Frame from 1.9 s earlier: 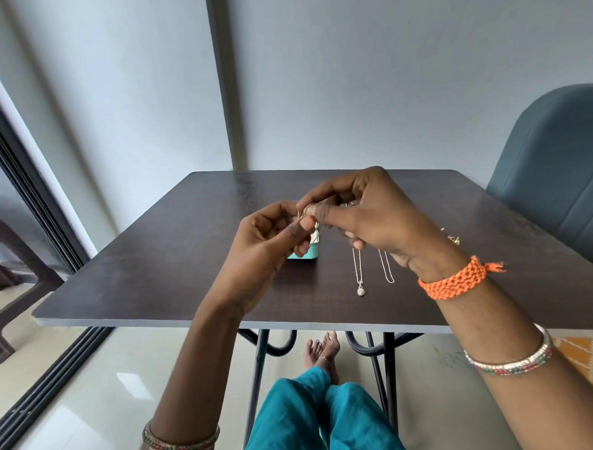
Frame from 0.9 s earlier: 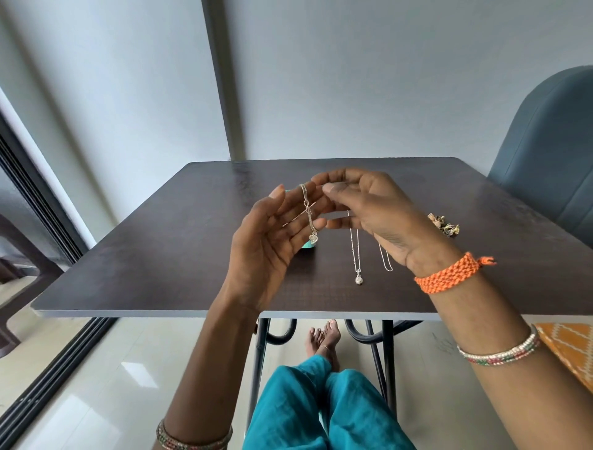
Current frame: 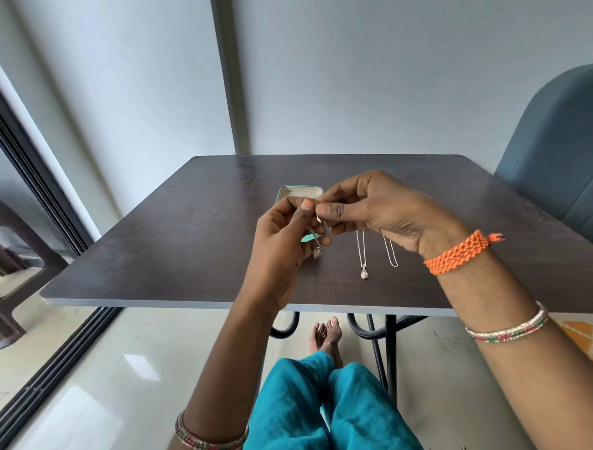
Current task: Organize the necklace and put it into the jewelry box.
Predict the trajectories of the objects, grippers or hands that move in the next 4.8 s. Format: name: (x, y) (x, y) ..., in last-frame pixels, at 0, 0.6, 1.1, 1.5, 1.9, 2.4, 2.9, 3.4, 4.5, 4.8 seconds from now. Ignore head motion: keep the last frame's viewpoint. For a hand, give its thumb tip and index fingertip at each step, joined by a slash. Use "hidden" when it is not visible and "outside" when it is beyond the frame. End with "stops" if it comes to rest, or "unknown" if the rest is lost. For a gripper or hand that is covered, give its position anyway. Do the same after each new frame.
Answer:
teal jewelry box: (302, 195) (302, 195) (302, 195) (302, 195) (302, 195) (302, 195) (281, 200) (289, 201) (303, 192) (304, 192)
thin necklace with small pendant: (317, 234) (304, 234) (318, 222) (320, 211) (311, 202) (308, 189) (298, 199) (304, 199) (310, 199) (310, 198)
left hand: (309, 201)/(323, 210) (297, 203)/(306, 210) (298, 210)/(304, 202) (312, 222)/(316, 191) (271, 188)/(279, 176) (268, 184)/(267, 192) (296, 182)/(294, 204) (304, 180)/(306, 201) (303, 174)/(309, 186) (303, 175)/(307, 190)
right hand: (317, 213)/(311, 209) (303, 208)/(303, 213) (293, 193)/(292, 217) (304, 189)/(304, 201) (302, 177)/(300, 193) (304, 168)/(305, 176) (298, 179)/(298, 184) (303, 177)/(301, 183) (308, 174)/(308, 173) (307, 174)/(315, 169)

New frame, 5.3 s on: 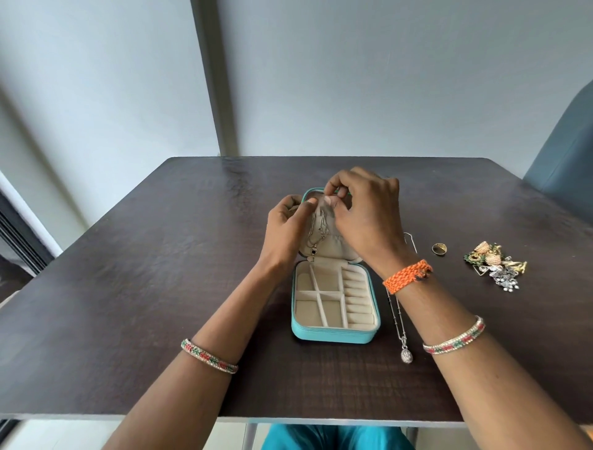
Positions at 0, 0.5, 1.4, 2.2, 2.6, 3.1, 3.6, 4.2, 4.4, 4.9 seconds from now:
teal jewelry box: (332, 269) (312, 267) (311, 262) (310, 266) (316, 279) stops
thin necklace with small pendant: (318, 225) (296, 228) (290, 226) (283, 230) (283, 230) (283, 230) (283, 230) (283, 230) hidden hidden
plain silver chain: (410, 243) (410, 243) (410, 243) (410, 243) (410, 243) (410, 243) (442, 293) (494, 300) (539, 326) hidden
left hand: (315, 201)/(315, 210) (284, 201)/(287, 197) (278, 201)/(281, 200) (265, 193)/(277, 211) (278, 197)/(265, 165) (373, 201)/(394, 187) (374, 213)/(396, 205) (423, 207)/(425, 217) (420, 196)/(425, 207) (357, 196)/(357, 210)
right hand: (331, 199)/(327, 195) (331, 231)/(295, 229) (325, 240)/(289, 235) (342, 218)/(327, 220) (408, 208)/(391, 208) (410, 228)/(410, 233) (411, 230)/(418, 240) (422, 192)/(423, 208) (429, 194)/(440, 210) (478, 171)/(531, 185)

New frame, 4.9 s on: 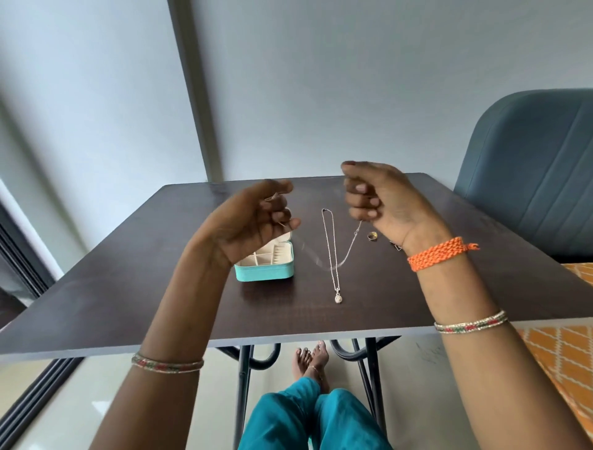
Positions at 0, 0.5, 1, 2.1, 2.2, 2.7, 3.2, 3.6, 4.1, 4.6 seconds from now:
plain silver chain: (330, 268) (300, 262) (295, 268) (303, 239) (302, 235) (263, 220) (291, 221) (291, 215) (306, 246) (300, 248)
left hand: (282, 185)/(280, 190) (250, 188)/(266, 190) (283, 207)/(297, 210) (269, 197)/(275, 198) (253, 184)/(257, 184) (265, 202)/(272, 189) (294, 211)/(301, 201) (292, 215)/(295, 199) (309, 222)/(321, 233) (299, 219)/(309, 224)
right hand: (348, 169)/(366, 173) (306, 221)/(290, 216) (301, 210)/(293, 208) (322, 179)/(316, 178) (316, 189)/(310, 187) (279, 234)/(271, 227) (302, 195)/(298, 189) (309, 213)/(304, 198) (313, 207)/(319, 192) (314, 215)/(307, 216)

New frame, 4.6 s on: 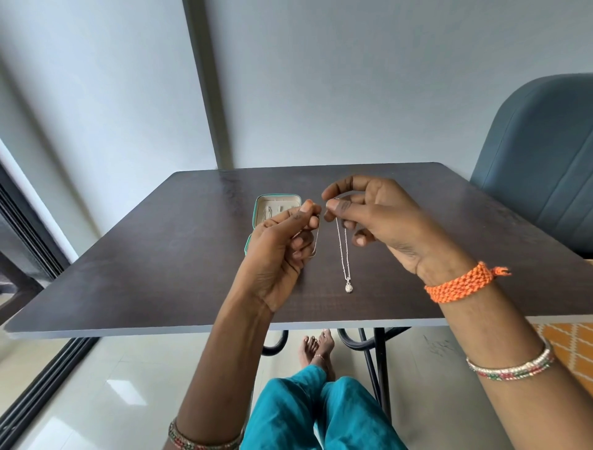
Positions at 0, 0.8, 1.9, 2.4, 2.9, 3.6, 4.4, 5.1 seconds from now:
teal jewelry box: (275, 210) (275, 210) (275, 233) (276, 234) (276, 230) (276, 229) (281, 227) (282, 233)
plain silver chain: (315, 232) (306, 228) (285, 199) (279, 210) (282, 212) (288, 205) (291, 203) (288, 211)
left hand: (310, 205)/(321, 210) (294, 215)/(307, 221) (257, 190)/(254, 212) (264, 190)/(263, 213) (261, 188)/(265, 202) (262, 184)/(267, 193) (267, 180)/(271, 189) (259, 184)/(262, 200)
right hand: (326, 202)/(319, 202) (304, 213)/(303, 216) (283, 190)/(286, 191) (279, 199)/(279, 199) (286, 201)/(287, 202) (289, 194)/(291, 193) (291, 185)/(299, 186) (306, 202)/(289, 206)

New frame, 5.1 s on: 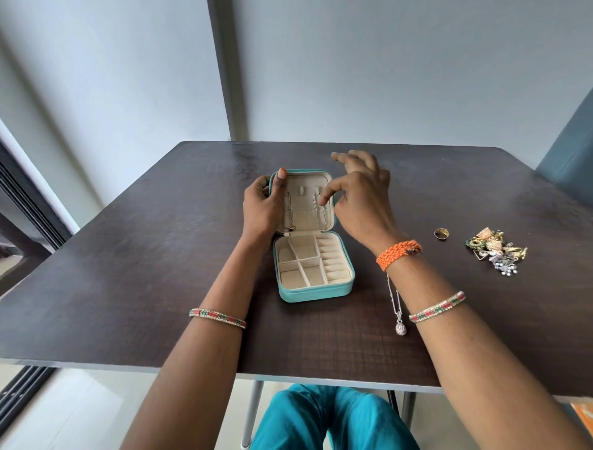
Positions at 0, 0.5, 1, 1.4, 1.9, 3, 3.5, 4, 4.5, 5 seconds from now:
teal jewelry box: (309, 238) (310, 237) (306, 239) (306, 241) (307, 244) (354, 324) stops
long silver necklace with oval pendant: (393, 294) (393, 294) (393, 294) (393, 294) (391, 253) hidden hidden hidden hidden hidden
left hand: (283, 169)/(286, 190) (279, 169)/(283, 194) (270, 178)/(269, 205) (275, 179)/(270, 208) (286, 181)/(276, 214) (334, 102)/(364, 112) (327, 183)/(350, 202) (375, 144)/(393, 132) (407, 198)/(425, 260) (413, 167)/(375, 268)
right hand: (344, 198)/(321, 201) (334, 213)/(316, 220) (332, 220)/(315, 225) (383, 182)/(363, 183) (370, 188)/(372, 188) (384, 111)/(387, 122) (574, 32)/(572, 53) (390, 247)/(384, 260) (403, 209)/(396, 201) (415, 211)/(420, 223)

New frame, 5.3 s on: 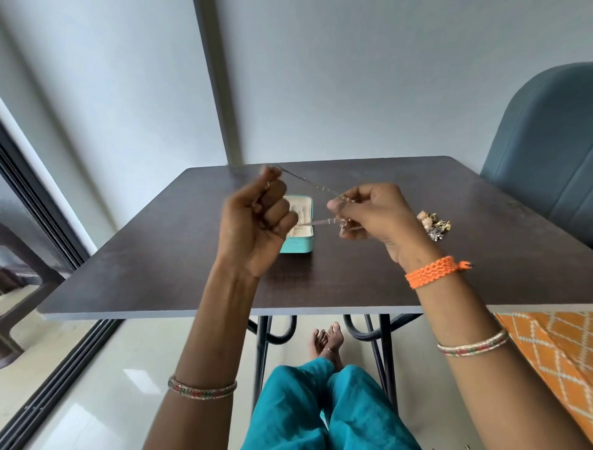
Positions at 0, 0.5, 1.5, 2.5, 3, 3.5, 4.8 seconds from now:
long silver necklace with oval pendant: (320, 213) (313, 218) (281, 220) (296, 203) (311, 244) (319, 261) (314, 247)
left hand: (273, 172)/(283, 174) (275, 181)/(283, 191) (270, 186)/(283, 178) (303, 166)/(338, 170) (335, 212)/(339, 225) (321, 209)/(318, 226) (266, 221)/(276, 225)
right hand: (328, 206)/(335, 208) (341, 203)/(330, 204) (307, 222)/(299, 229) (304, 199)/(299, 206) (331, 210)/(329, 222) (329, 230)/(324, 231) (353, 226)/(355, 223)

